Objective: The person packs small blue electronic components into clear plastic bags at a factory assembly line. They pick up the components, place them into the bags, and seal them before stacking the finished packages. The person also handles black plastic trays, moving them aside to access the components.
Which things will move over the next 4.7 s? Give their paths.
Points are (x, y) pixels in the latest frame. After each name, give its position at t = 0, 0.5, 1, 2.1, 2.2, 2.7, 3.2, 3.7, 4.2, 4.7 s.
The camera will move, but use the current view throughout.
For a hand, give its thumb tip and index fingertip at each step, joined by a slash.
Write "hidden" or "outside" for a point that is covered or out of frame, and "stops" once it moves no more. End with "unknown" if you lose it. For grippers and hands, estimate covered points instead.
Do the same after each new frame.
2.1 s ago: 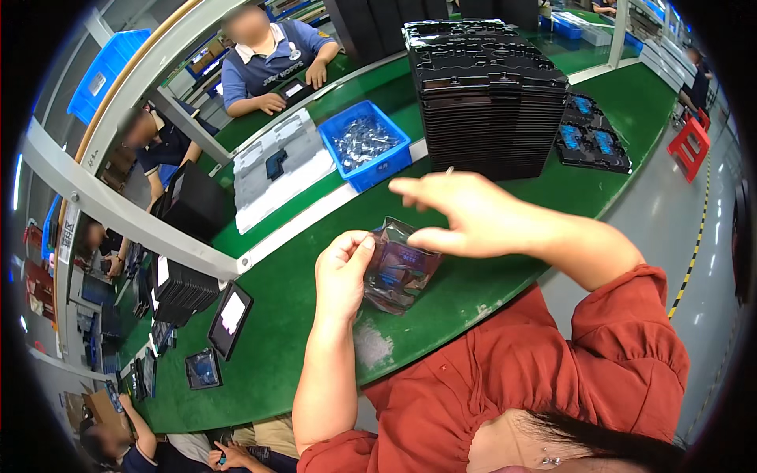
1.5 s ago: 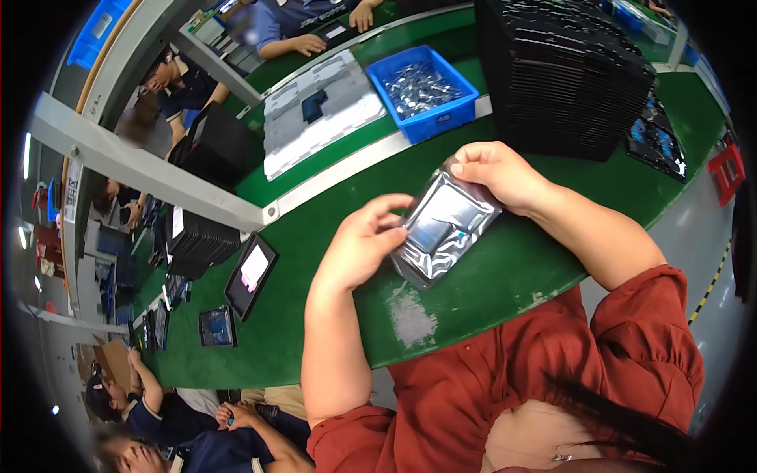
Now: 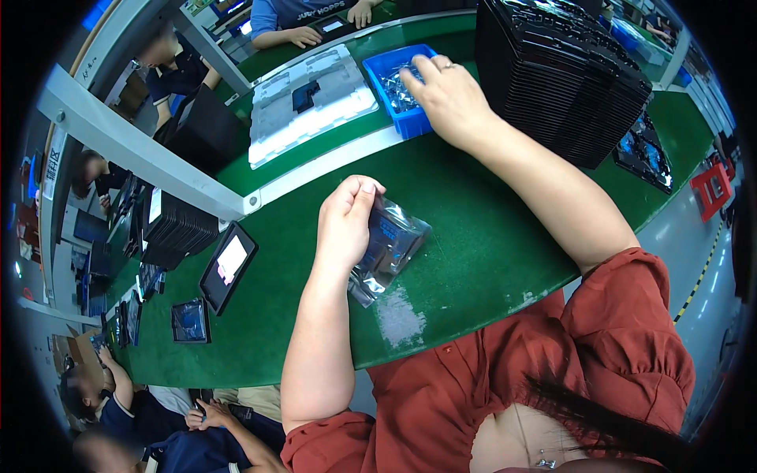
silvery anti-static bag: (388, 248) (413, 243) (408, 244) (352, 250) (352, 250) (352, 250) (352, 250) (352, 250) (352, 250) hidden
silvery anti-static bag: (190, 320) (190, 320) (190, 320) (173, 314) (170, 295) (411, 171) (448, 258) (449, 280) (443, 287) (393, 243)
blue L-shaped component: (386, 246) (415, 241) (438, 164) (469, 214) (464, 212) (477, 198) (491, 184) stops
blue L-shaped component: hidden hidden hidden (180, 314) (176, 290) (402, 179) (426, 262) (428, 285) (423, 292) (367, 249)
left hand: (372, 184)/(380, 193) (399, 194)/(397, 186) (409, 208)/(396, 191) (147, 313)/(144, 316) (135, 295)/(131, 290) (364, 187)/(330, 159) (401, 224)/(400, 222) (421, 235)/(416, 236) (418, 245)/(415, 252) (354, 190)/(358, 204)
right hand: (423, 92)/(411, 76) (428, 228)/(425, 214) (452, 141)/(451, 150) (452, 201)/(454, 188) (446, 214)/(445, 198) (431, 195)/(427, 189) (419, 249)/(428, 230) (430, 241)/(441, 230) (435, 254)/(456, 240) (474, 318)/(488, 299)

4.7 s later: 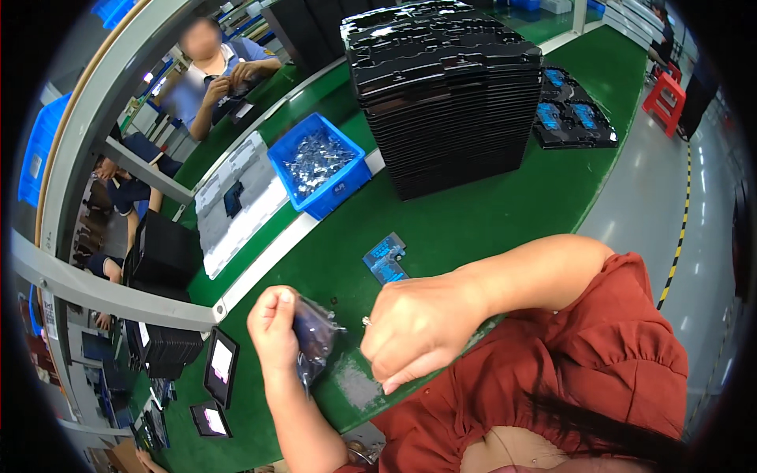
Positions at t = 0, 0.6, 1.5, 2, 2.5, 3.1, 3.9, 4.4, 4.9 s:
silvery anti-static bag: (313, 337) (342, 340) (297, 335) (315, 333) (315, 333) (304, 331) (311, 330) (321, 323) (329, 314)
blue L-shaped component: (312, 335) (347, 331) (388, 272) (389, 280) (385, 279) (386, 271) stops
left hand: (283, 289)/(293, 299) (308, 300)/(313, 299) (264, 299)/(270, 301) (308, 323)/(281, 296) (295, 307)/(289, 301) (289, 302)/(286, 297) (294, 302)/(293, 294) (303, 296)/(301, 286) (306, 289)/(295, 275)
right hand: (393, 388)/(403, 368) (352, 309)/(346, 307) (366, 252)/(370, 247) (407, 293)/(381, 258) (403, 293)/(376, 256) (438, 259)/(444, 233) (524, 101)/(517, 66) (632, 251)/(641, 128) (416, 292)/(372, 251)

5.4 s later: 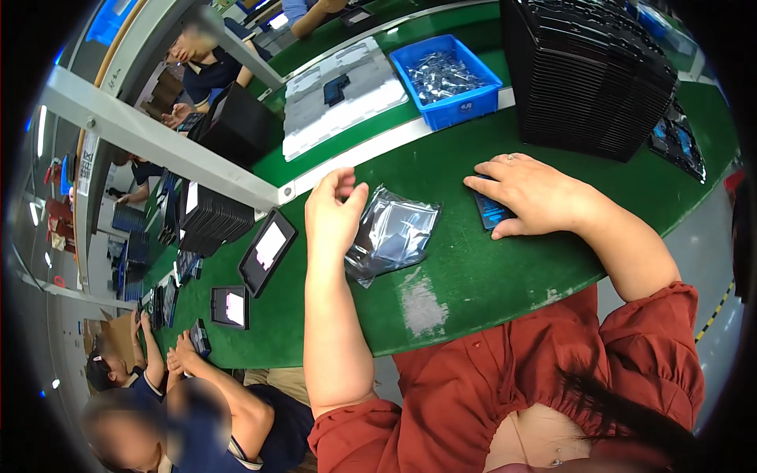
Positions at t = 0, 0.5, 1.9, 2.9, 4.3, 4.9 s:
silvery anti-static bag: (393, 233) (383, 222) (402, 227) (415, 227) (363, 226) (339, 228)
blue L-shaped component: (336, 89) (336, 89) (336, 89) (344, 107) outside (621, 6)
left hand: (366, 189)/(351, 173) (359, 194)/(354, 186) (380, 203)/(374, 193) (385, 202)/(382, 196) (358, 204)/(360, 200) (348, 204)/(348, 206)
right hand: (500, 231)/(475, 180) (491, 233)/(469, 183) (375, 137)/(362, 113) (358, 124)/(342, 98) (570, 18)/outside (634, 41)/outside

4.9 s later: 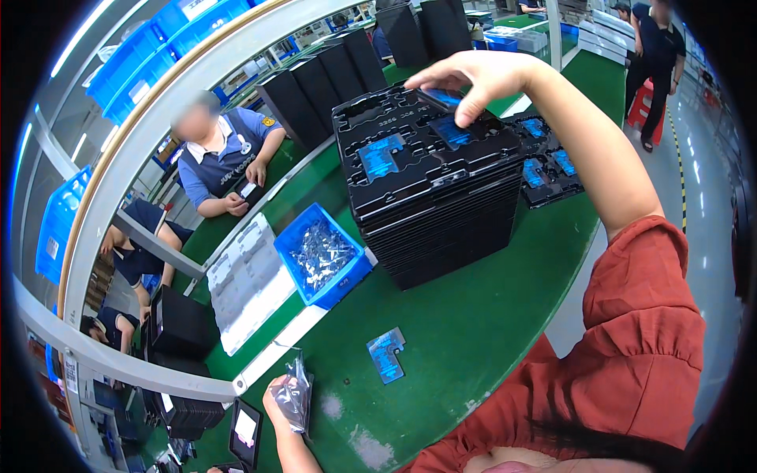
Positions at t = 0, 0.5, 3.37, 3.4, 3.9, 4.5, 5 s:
silvery anti-static bag: (295, 396) (293, 394) (316, 391) stops
silvery anti-static bag: hidden hidden hidden hidden (254, 435) (293, 437) (323, 423)
blue L-shaped component: hidden hidden hidden hidden (255, 435) (294, 437) (319, 419)
blue L-shaped component: (444, 97) (405, 82) (508, 100) (502, 107) (496, 129) (502, 127) hidden
blue L-shaped component: (381, 156) (381, 156) (530, 134) (523, 141) (522, 165) (526, 162) hidden
blue L-shaped component: (451, 130) (451, 130) (579, 135) (570, 138) (561, 155) (565, 154) hidden
black plastic tray: (422, 140) (422, 140) (547, 125) (541, 131) (534, 154) (539, 152) (551, 178)
left hand: (291, 380)/(292, 379) (285, 379)/(288, 378) outside/(173, 470) outside (228, 438)/(224, 427) (264, 436)/(254, 417) (286, 430)/(268, 407)
right hand: (466, 132)/(410, 85) (410, 99)/(380, 71) (600, 133)/(595, 122) (589, 137)/(584, 126) (582, 149)/(581, 145) (584, 150)/(585, 147) (544, 207)/(536, 201)

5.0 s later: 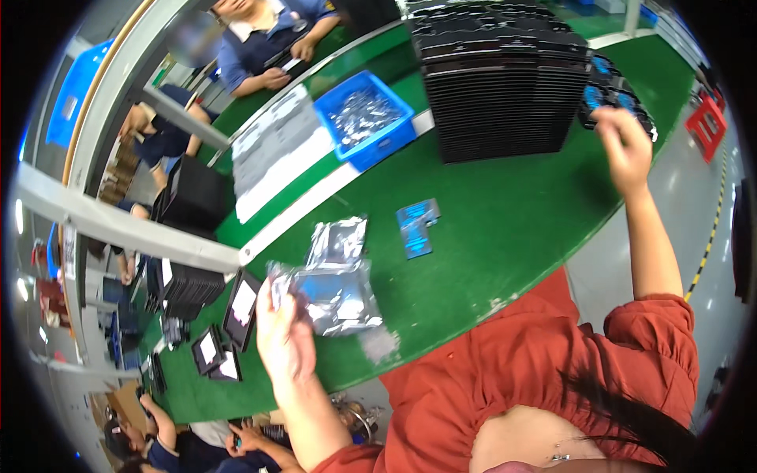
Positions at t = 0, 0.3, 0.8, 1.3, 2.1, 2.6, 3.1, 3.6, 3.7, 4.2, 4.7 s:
silvery anti-static bag: (329, 297) (349, 243) (377, 280) (387, 309) (310, 287) (352, 275) (365, 277) (376, 267) (374, 253) (379, 266) (381, 268)
blue L-shaped component: (325, 291) (356, 235) (381, 277) (392, 307) (311, 284) (355, 271) (369, 275) (375, 264) (367, 240) (369, 245) (375, 245)
left hand: (286, 298)/(271, 272) (315, 254)/(305, 230) (364, 250)/(360, 244) (380, 263)/(379, 267) (277, 241)/(289, 246) (321, 238)/(328, 238) (346, 246)/(336, 243) (352, 243)/(343, 233) (349, 241)/(347, 237) (367, 255)/(357, 231) (388, 272)/(359, 235)
right hand: (603, 123)/(596, 114) (388, 229)/(396, 231) (380, 254)/(394, 260) (390, 267)/(396, 259) (433, 348)/(447, 329) (366, 133)/(348, 118) (370, 262)/(362, 258) (373, 244)/(377, 238) (371, 210)/(376, 211) (371, 218)/(378, 218) (369, 218)/(375, 218)

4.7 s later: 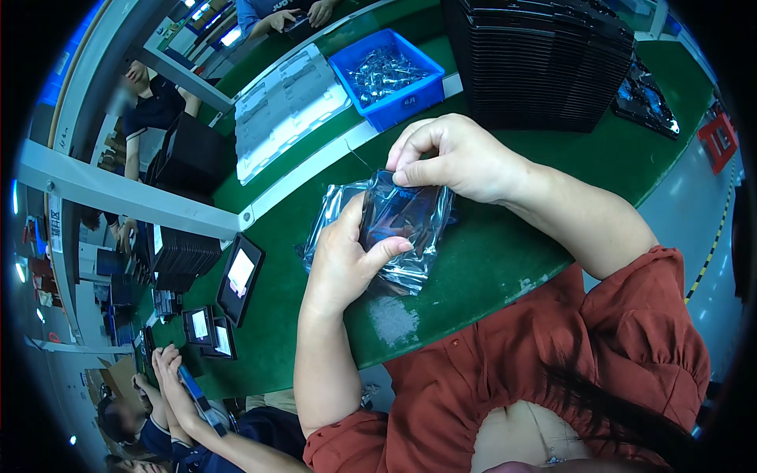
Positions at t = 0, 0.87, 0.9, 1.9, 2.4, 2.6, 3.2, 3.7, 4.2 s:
silvery anti-static bag: (408, 236) (399, 239) (399, 242) (377, 246) (324, 250) stops
silvery anti-static bag with blue component: hidden (198, 327) (198, 327) (198, 327) (198, 327) (193, 315) (178, 271) (362, 195) (400, 256)
blue L-shaped component: (400, 210) hidden hidden (409, 147) (438, 195) (439, 195) hidden hidden (439, 184)
left hand: (412, 243)/(379, 199) (395, 225)/(388, 213) (395, 226)/(388, 216) (366, 216)/(350, 190) (284, 210)/(257, 193) (194, 276)/(175, 274) (147, 288)/(147, 281) (306, 202)/(305, 177) (379, 225)/(374, 218)
right hand: (397, 178)/(403, 179) (402, 202)/(392, 207) (404, 203)/(394, 208) (413, 115)/(414, 127) (429, 167)/(431, 152) (426, 163)/(427, 147) (408, 210)/(403, 195) (391, 203)/(382, 186) (395, 256)/(410, 234)

